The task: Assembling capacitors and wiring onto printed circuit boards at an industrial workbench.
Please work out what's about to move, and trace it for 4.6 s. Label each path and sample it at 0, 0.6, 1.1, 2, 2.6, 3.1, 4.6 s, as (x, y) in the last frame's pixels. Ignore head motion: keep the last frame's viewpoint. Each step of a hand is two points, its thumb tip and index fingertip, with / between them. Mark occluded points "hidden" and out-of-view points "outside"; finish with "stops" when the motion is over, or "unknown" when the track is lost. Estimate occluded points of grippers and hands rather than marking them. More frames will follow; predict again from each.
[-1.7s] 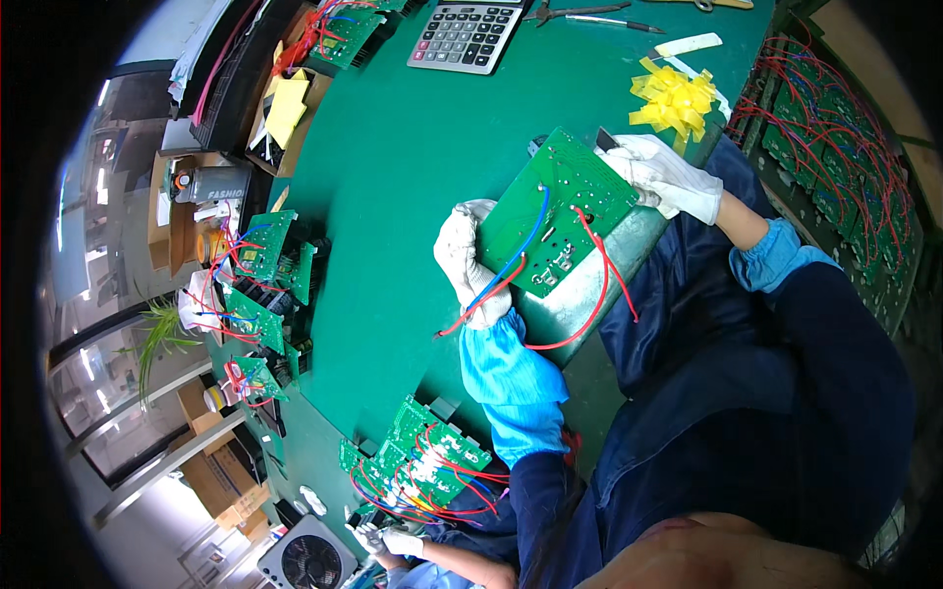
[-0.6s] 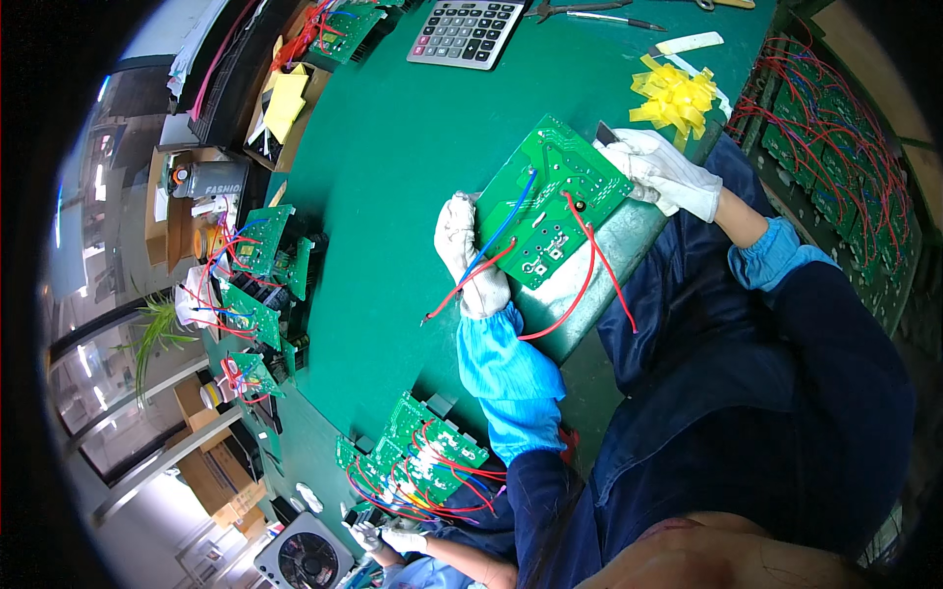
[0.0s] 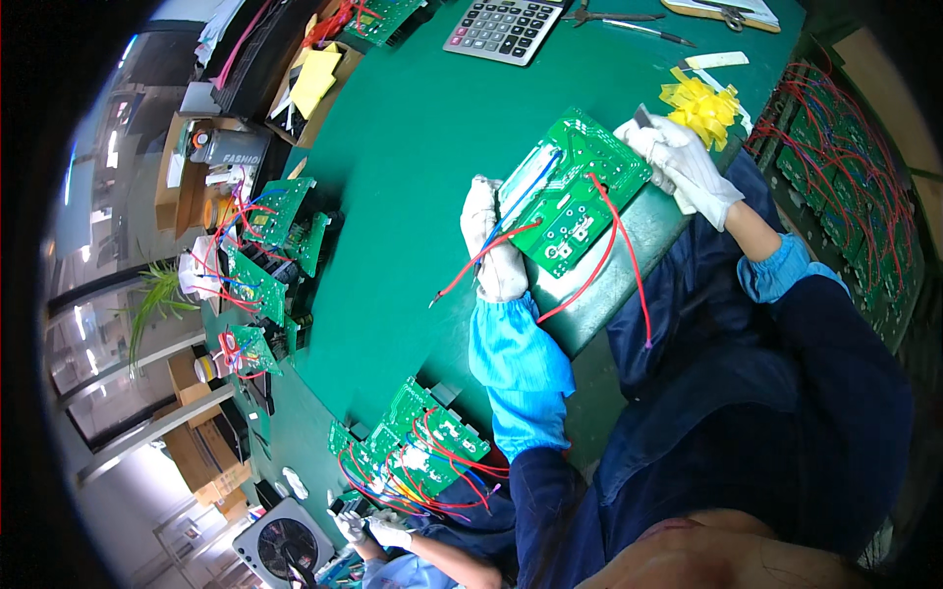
green circuit board with four black capacitors, heatsink and wires: (572, 193) (561, 236) (566, 221) (566, 205) (560, 190) (566, 175) (546, 166)
flat blade tool with white wrapped handle: (645, 122) (513, 219) (530, 191) (592, 117) (620, 218) (623, 186) hidden
left hand: (474, 188)/(500, 189) (487, 203)/(491, 178) (477, 195)/(484, 176) (483, 194)/(485, 176) (490, 187)/(496, 175) (505, 192)/(505, 171) (487, 187)/(494, 168)
right hand: (641, 145)/(631, 126) (524, 229)/(499, 206) (534, 202)/(518, 176) (558, 148)/(568, 160) (614, 235)/(611, 212) (623, 182)/(590, 164) (491, 99)/(515, 105)

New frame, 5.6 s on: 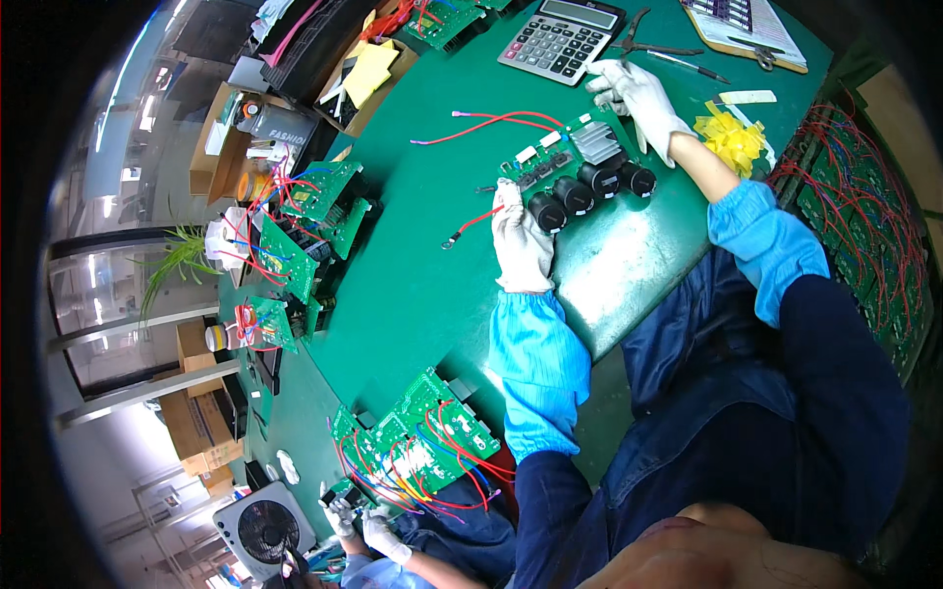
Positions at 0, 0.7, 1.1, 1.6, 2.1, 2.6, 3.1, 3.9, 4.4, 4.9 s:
left hand: (499, 192)/(505, 174) (496, 187)/(513, 180) (491, 190)/(514, 187) (492, 190)/(514, 187) (501, 193)/(523, 192) (502, 190)/(518, 181) (494, 193)/(514, 189) (503, 200)/(514, 198) (495, 192)/(518, 181) (491, 193)/(515, 186)
right hand: (601, 66)/(586, 72) (620, 124)/(619, 123) (621, 117)/(619, 136) (619, 127)/(610, 130) (621, 126)/(614, 128) (622, 123)/(629, 141) (620, 124)/(612, 127) (623, 140)/(604, 127) (624, 137)/(615, 136) (623, 135)/(608, 125)

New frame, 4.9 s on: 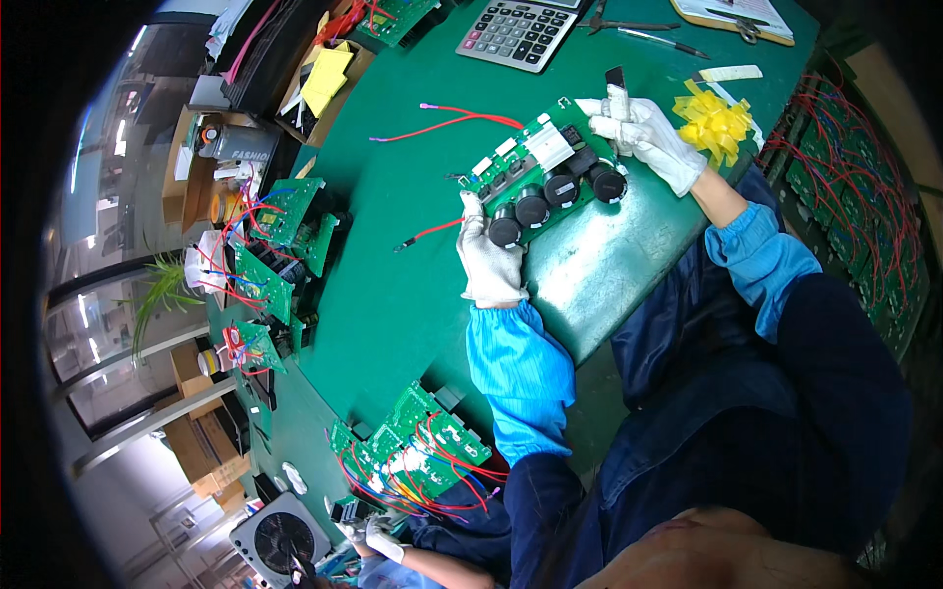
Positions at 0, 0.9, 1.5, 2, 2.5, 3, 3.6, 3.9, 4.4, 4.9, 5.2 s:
green circuit board with four black capacitors, heatsink and wires: (542, 171) (555, 167) (554, 164) (556, 167) (547, 226) (575, 246) (571, 249) stops
flat blade tool with white wrapped handle: (617, 94) (628, 91) (627, 87) (628, 89) (641, 151) (561, 185) (548, 195) (548, 197) (549, 198) (560, 205) (562, 203)
left hand: (458, 197)/(484, 186) (463, 194)/(487, 173) (466, 193)/(492, 170) (468, 193)/(493, 171) (478, 207)/(494, 205) (501, 222)/(514, 212) (501, 223)/(512, 212) (499, 225)/(506, 211) (499, 222)/(514, 207) stops
right hand: (594, 125)/(578, 113) (600, 121)/(586, 104) (599, 115)/(588, 101) (602, 118)/(591, 105) (627, 182)/(625, 192) (594, 191)/(568, 164) (587, 194)/(551, 183) (587, 196)/(561, 187) (596, 200)/(558, 191) stops

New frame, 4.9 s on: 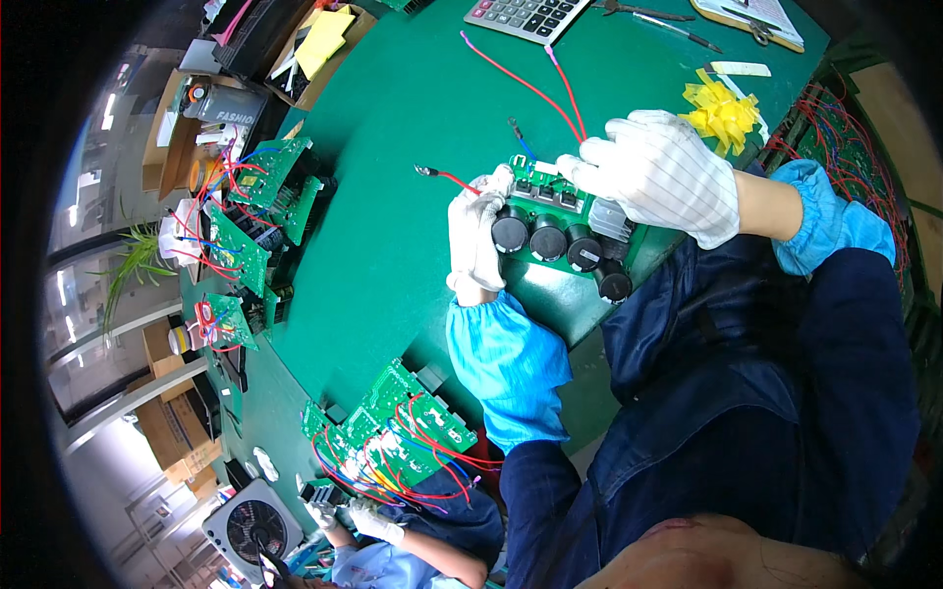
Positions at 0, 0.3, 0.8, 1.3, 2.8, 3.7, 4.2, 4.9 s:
green circuit board with four black capacitors, heatsink and wires: (566, 224) (566, 224) (566, 225) (565, 225) (567, 221) (570, 220) (579, 219) (605, 198)
flat blade tool with white wrapped handle: (567, 174) (569, 173) (570, 176) (574, 177) (573, 177) (563, 160) (541, 146) (607, 118)
left hand: (496, 193)/(510, 184) (496, 190)/(514, 183) (500, 179)/(516, 179) (497, 191)/(517, 177) (491, 178)/(509, 170) (491, 180)/(501, 165) (495, 155)/(519, 169) (556, 154)/(542, 148)
right hand: (612, 177)/(571, 164) (611, 175)/(570, 159) (598, 179)/(587, 168) (616, 178)/(578, 163) (616, 178)/(580, 163) (612, 168)/(592, 158) (574, 146)/(550, 126) (599, 129)/(605, 118)

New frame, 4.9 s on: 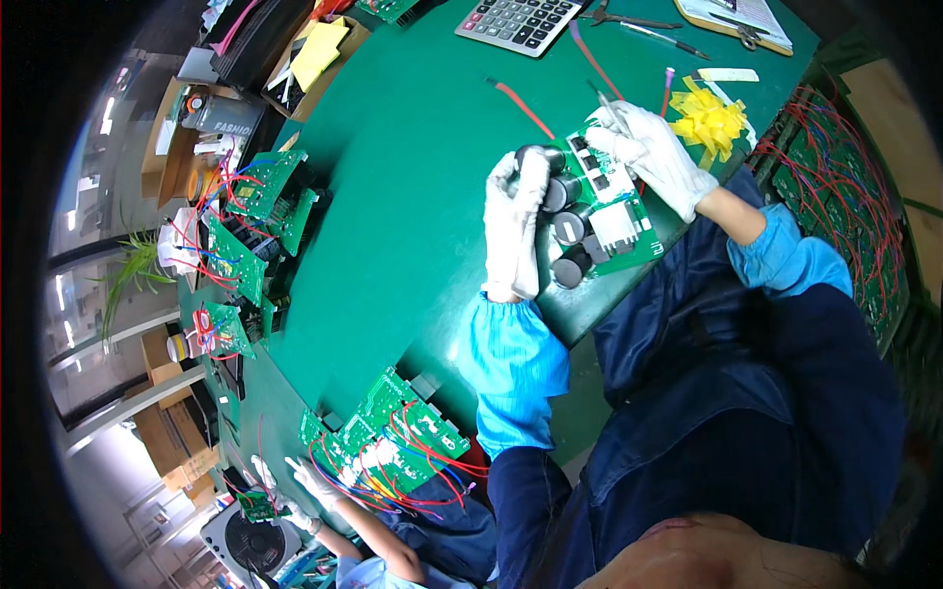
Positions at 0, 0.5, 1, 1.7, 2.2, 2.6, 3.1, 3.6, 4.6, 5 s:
green circuit board with four black capacitors, heatsink and wires: (597, 206) (572, 226) (574, 228) (572, 237) (573, 242) (575, 242) stops
flat blade tool with white wrapped handle: (600, 127) (613, 164) (655, 189) (633, 162) (629, 180) (627, 192) (632, 189) stops
left hand: (548, 163)/(536, 156) (583, 198)/(522, 154) (585, 193)/(520, 162) (580, 208)/(528, 160) (584, 223)/(531, 167) (587, 222)/(529, 166) (587, 222)/(524, 164) (592, 219)/(528, 169) stops
right hand: (592, 138)/(599, 127) (619, 190)/(627, 165) (673, 198)/(666, 181) (661, 164)/(644, 155) (632, 178)/(627, 164) (647, 168)/(630, 166) (644, 180)/(638, 168) (636, 175)/(627, 167) (642, 180)/(640, 164) (640, 178)/(638, 163)

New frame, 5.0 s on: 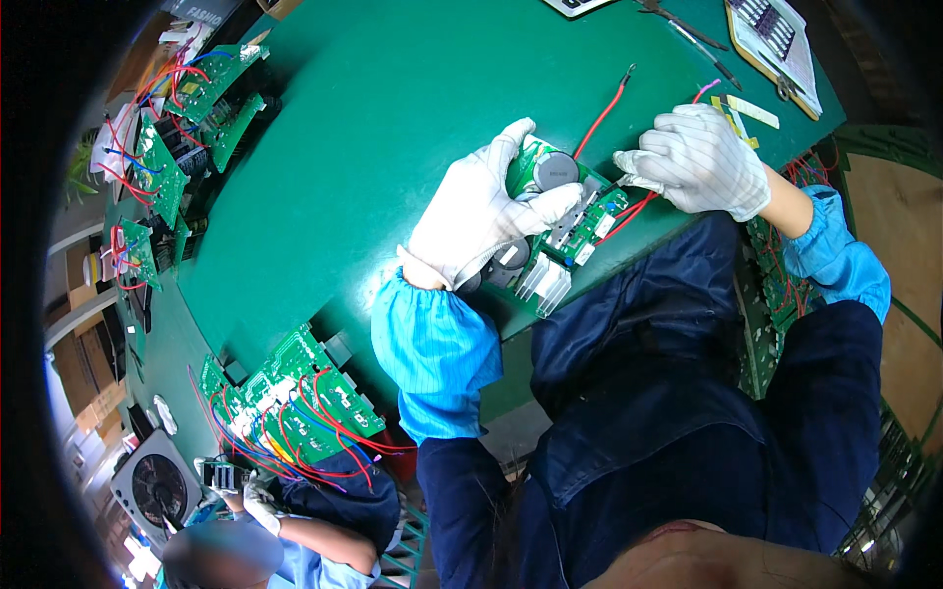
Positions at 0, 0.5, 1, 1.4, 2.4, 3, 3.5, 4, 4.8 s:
green circuit board with four black capacitors, heatsink and wires: (553, 225) (554, 226) (553, 225) (553, 224) (552, 226) (549, 228) (537, 203) (598, 139) (701, 157)
flat blade tool with white wrapped handle: (628, 180) (630, 180) (633, 179) (630, 177) (622, 198) (615, 220) (620, 230) (687, 110) (680, 107)
left hand: (574, 200)/(523, 129) (577, 199)/(523, 127) (577, 195)/(529, 129) (576, 197)/(527, 128) (578, 193)/(524, 130) (582, 197)/(517, 131) (542, 139)/(503, 132) (503, 128)/(528, 137) (437, 108)/(469, 121)
right hand: (637, 176)/(641, 160) (638, 177)/(634, 159) (641, 182)/(640, 160) (636, 179)/(638, 159) (642, 186)/(649, 178) (624, 214)/(638, 199) (629, 226)/(624, 234) (638, 159)/(675, 96) (705, 134)/(697, 88)

